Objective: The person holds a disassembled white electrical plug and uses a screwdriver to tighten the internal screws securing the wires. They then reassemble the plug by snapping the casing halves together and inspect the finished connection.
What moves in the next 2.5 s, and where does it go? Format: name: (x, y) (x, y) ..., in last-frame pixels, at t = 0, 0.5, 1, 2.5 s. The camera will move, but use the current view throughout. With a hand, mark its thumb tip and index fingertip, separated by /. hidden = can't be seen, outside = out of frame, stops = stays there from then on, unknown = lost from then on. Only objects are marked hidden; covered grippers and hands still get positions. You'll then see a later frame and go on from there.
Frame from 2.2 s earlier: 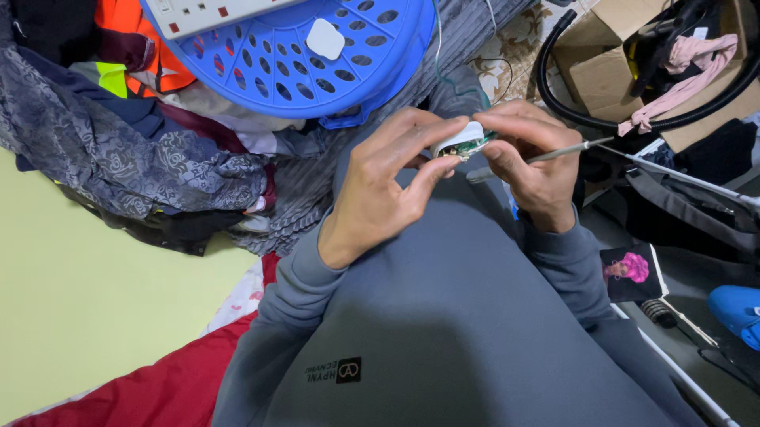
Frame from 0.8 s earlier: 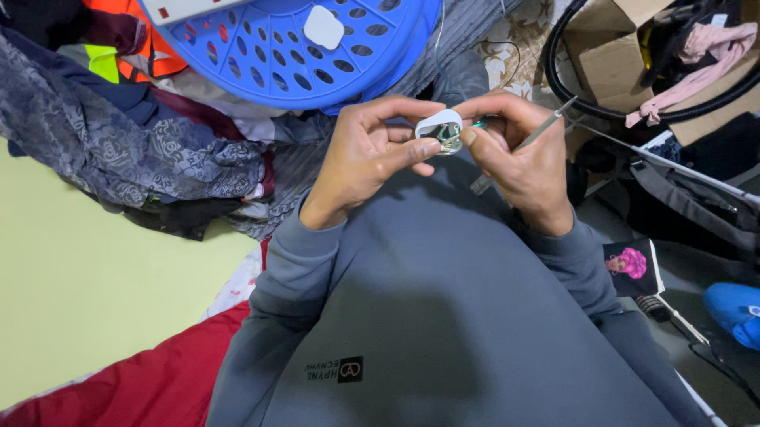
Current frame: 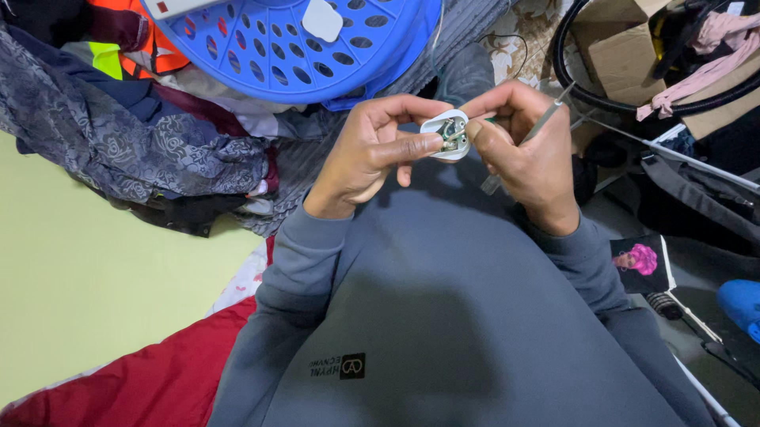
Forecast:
white plug body with green cord: (446, 135) (446, 120) (434, 118) (305, 121)
slim gray screwdriver: (532, 134) (531, 131) (514, 160) outside
left hand: (433, 140)/(446, 111) (439, 130)/(444, 94) (428, 129)/(437, 92) (298, 132)/(295, 104)
right hand: (473, 123)/(468, 115) (473, 113)/(466, 100) (441, 150)/(458, 92) outside

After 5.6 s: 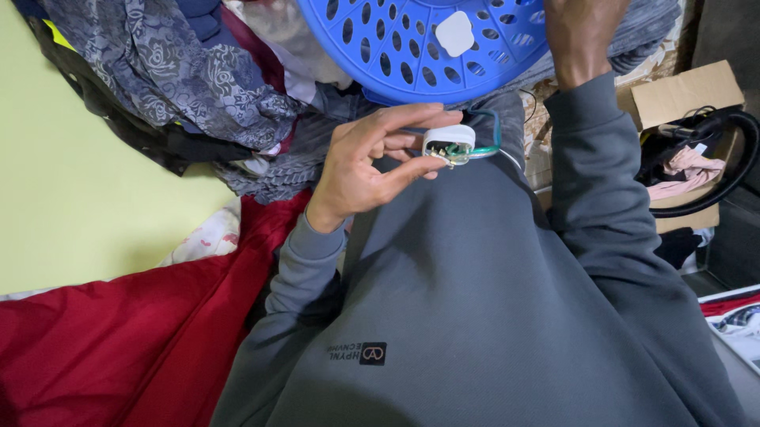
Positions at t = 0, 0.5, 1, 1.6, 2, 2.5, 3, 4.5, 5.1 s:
white plug body with green cord: (449, 144) (444, 117) (445, 117) (447, 120) (448, 118) (443, 118) (446, 114) (496, 139) (514, 116)
white plug cover: (455, 33) (455, 33) (455, 33) (455, 33) (460, 31) (528, 20) (516, 169) (549, 178) (561, 163)
left hand: (440, 162)/(436, 102) (443, 139)/(435, 79) (442, 136)/(434, 78) (443, 138)/(432, 79) (446, 137)/(435, 78) (436, 135)/(424, 79) (438, 129)/(425, 82) (474, 143)/(500, 110) (492, 136)/(511, 95)

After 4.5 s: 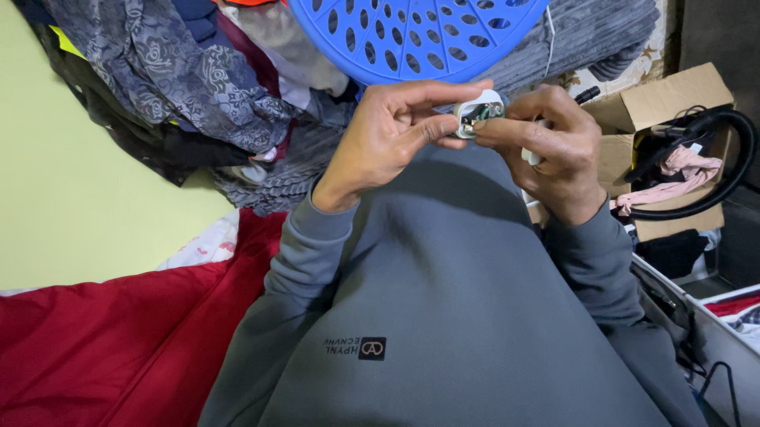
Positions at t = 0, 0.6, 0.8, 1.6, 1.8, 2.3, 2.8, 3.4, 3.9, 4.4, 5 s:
white plug body with green cord: (479, 115) (495, 93) (497, 93) (501, 99) (499, 99) (499, 92) (503, 87) stops
white plug cover: (532, 154) (544, 140) (545, 142) (543, 153) (544, 152) (540, 144) (567, 128) (573, 122) (558, 116) (548, 109) (524, 106)
left hand: (457, 117)/(481, 86) (474, 112)/(490, 73) (481, 122)/(493, 68) (481, 122)/(502, 67) (482, 122)/(503, 70) (483, 109)/(498, 63) (487, 101)/(503, 50) (497, 103)/(507, 54) (498, 102)/(510, 49) stops
right hand: (477, 138)/(482, 126) (491, 113)/(501, 100) (493, 115)/(506, 100) (489, 126)/(500, 111) (485, 126)/(498, 111) (486, 122)/(507, 101) (550, 148)/(572, 84) (559, 150)/(603, 79) (528, 130)/(589, 87) (523, 119)/(570, 77) (509, 116)/(540, 81)

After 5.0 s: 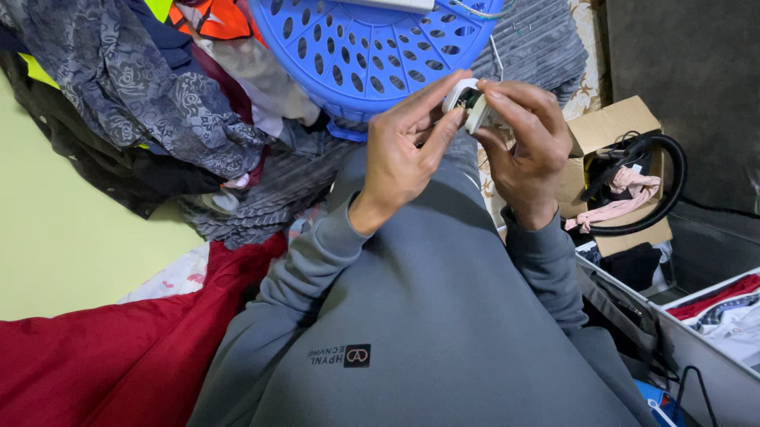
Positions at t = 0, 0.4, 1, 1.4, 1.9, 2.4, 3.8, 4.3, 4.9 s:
white plug body with green cord: (460, 98) (463, 97) (465, 95) (464, 97) (460, 102) (469, 110) (477, 150) stops
white plug cover: (477, 111) (497, 107) (487, 109) (481, 110) (479, 109) (491, 102) (498, 130) (497, 125) (489, 131)
left hand: (460, 111)/(460, 68) (459, 110)/(457, 68) (466, 110)/(462, 66) (463, 114)/(464, 69) (458, 115)/(460, 71) (470, 126)/(474, 78) (481, 169)/(480, 129) (482, 162)/(479, 125) (476, 165)/(466, 127)
right hand: (466, 125)/(489, 90) (480, 126)/(502, 84) (469, 130)/(499, 85) (467, 128)/(488, 85) (470, 128)/(486, 83) (481, 128)/(495, 84) (498, 157)/(498, 115) (501, 153)/(494, 111) (465, 179)/(494, 114)

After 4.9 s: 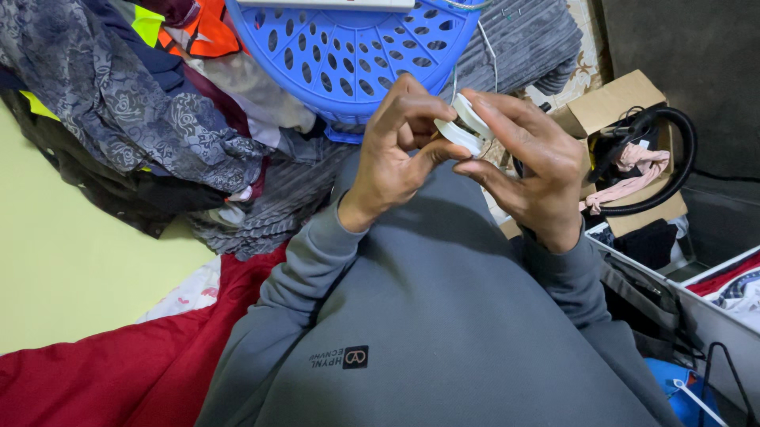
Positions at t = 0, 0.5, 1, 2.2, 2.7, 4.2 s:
white plug body with green cord: (458, 136) (457, 148) (457, 139) (463, 129) (459, 121) (449, 144)
white plug cover: (471, 116) (474, 128) (475, 120) (471, 109) (466, 106) (447, 140)
left hand: (463, 152)/(449, 113) (459, 167)/(449, 125) (457, 151)/(450, 119) (456, 138)/(442, 99) (455, 131)/(444, 93) (440, 156)/(444, 136)
right hand: (452, 167)/(474, 98) (492, 148)/(476, 111) (487, 138)/(480, 102) (462, 156)/(480, 93) (468, 128)/(471, 89) (483, 160)/(488, 142)

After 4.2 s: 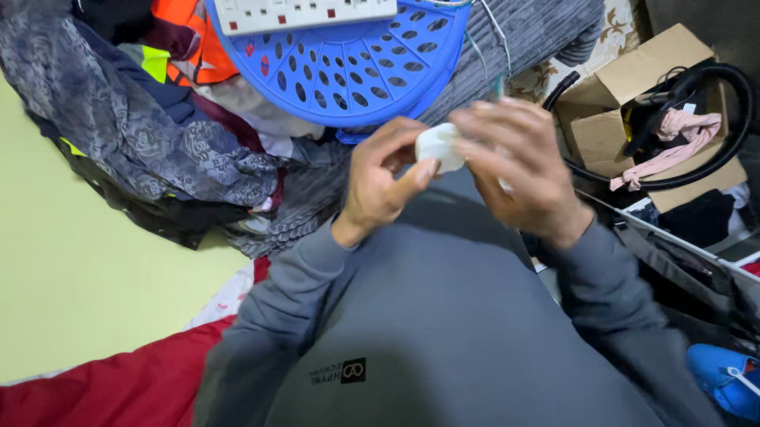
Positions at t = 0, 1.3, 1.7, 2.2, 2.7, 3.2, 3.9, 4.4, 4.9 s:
white plug body with green cord: (439, 149) (471, 193) (475, 184) (465, 164) (460, 162) (454, 159) (462, 147) (465, 157) (455, 146)
white plug cover: (437, 146) (473, 207) (475, 198) (461, 177) (458, 173) (450, 172) (458, 158) (462, 166) (454, 159)
left hand: (432, 163)/(437, 140) (460, 203)/(466, 173) (465, 191)/(475, 160) (463, 162)/(468, 147) (456, 163)/(458, 145) (444, 171)/(440, 145) (452, 152)/(453, 137) (468, 157)/(466, 143) (451, 160)/(441, 136)
right hand: (475, 163)/(476, 146) (469, 190)/(493, 173) (470, 189)/(498, 167) (464, 167)/(477, 156) (452, 167)/(477, 146) (457, 173)/(477, 141) (458, 160)/(475, 132) (454, 172)/(470, 144) (445, 162)/(472, 123)

